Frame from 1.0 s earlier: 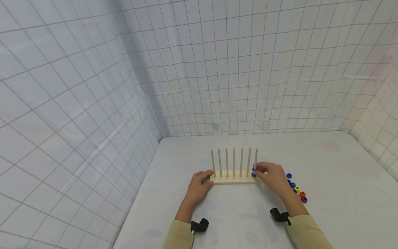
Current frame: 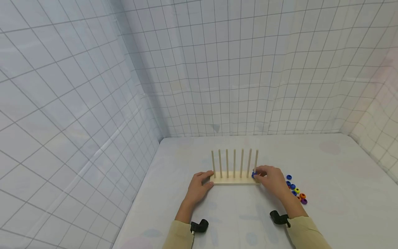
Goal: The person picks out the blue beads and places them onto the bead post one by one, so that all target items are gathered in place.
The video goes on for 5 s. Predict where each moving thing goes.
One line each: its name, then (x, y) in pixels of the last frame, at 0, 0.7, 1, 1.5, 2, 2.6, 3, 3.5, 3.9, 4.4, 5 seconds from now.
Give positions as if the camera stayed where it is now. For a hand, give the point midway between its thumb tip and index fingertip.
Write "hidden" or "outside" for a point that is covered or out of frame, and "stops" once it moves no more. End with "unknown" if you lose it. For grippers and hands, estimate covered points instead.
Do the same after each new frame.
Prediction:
right hand: (248, 174) (248, 174) (248, 175) (250, 174) (263, 173) (277, 171) (281, 172) (282, 175) stops

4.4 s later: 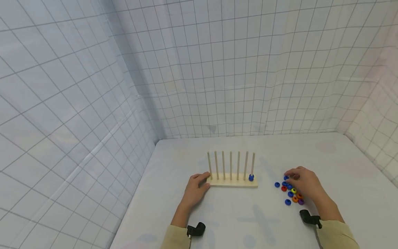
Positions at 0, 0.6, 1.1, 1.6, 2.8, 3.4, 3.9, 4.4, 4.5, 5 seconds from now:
blue bead: (286, 177) (288, 176) (288, 174) (288, 173) (284, 168) (281, 165) (276, 165) (271, 164) (270, 164) (266, 160)
right hand: (279, 179) (280, 178) (280, 176) (280, 173) (277, 168) (273, 165) (269, 165) (263, 164) (262, 164) (257, 160)

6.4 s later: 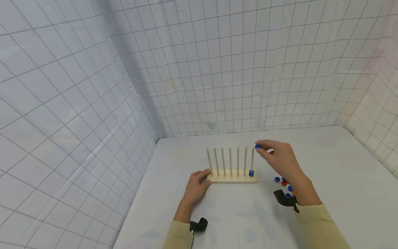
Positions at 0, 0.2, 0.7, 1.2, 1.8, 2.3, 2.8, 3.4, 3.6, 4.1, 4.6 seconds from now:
blue bead: (258, 147) (256, 146) (254, 146) (253, 148) (253, 149) (253, 150) (254, 152) (253, 155) (253, 156) stops
right hand: (250, 147) (248, 147) (246, 147) (246, 149) (246, 150) (246, 151) (245, 153) (246, 155) (246, 156) (245, 158) (245, 160)

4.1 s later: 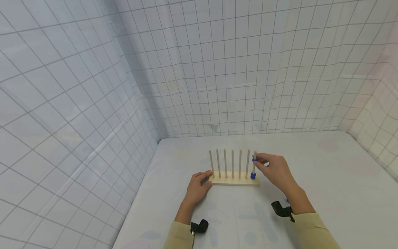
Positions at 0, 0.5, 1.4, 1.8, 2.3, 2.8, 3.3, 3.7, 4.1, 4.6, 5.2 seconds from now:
blue bead: (254, 160) (254, 161) (254, 163) (254, 164) (254, 165) (254, 167) (253, 168) (253, 169) (253, 171) stops
right hand: (247, 160) (247, 162) (246, 163) (247, 164) (247, 166) (247, 168) (246, 169) (246, 170) stops

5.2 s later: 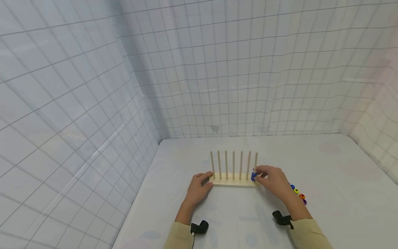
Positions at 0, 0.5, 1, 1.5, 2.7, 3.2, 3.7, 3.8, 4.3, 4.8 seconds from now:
blue bead: hidden (290, 202) (290, 202) (290, 202) (290, 202) (290, 202) (287, 200) (286, 199) (283, 193) (279, 188)
right hand: (248, 174) (255, 174) (264, 176) (271, 185) (281, 204) (280, 204) (278, 202) (278, 200) (274, 195) (269, 189)

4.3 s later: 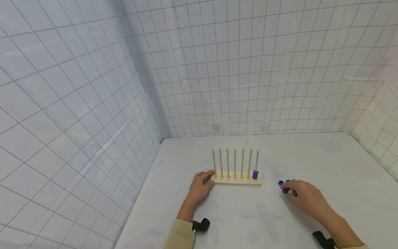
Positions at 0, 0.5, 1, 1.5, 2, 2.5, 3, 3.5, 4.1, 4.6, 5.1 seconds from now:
blue bead: (285, 191) (280, 186) (275, 179) (272, 173) (268, 167) (266, 161) (265, 156) (262, 151) (259, 148) stops
right hand: (276, 193) (271, 187) (267, 179) (263, 174) (260, 168) (258, 161) (256, 156) (254, 152) (251, 149) stops

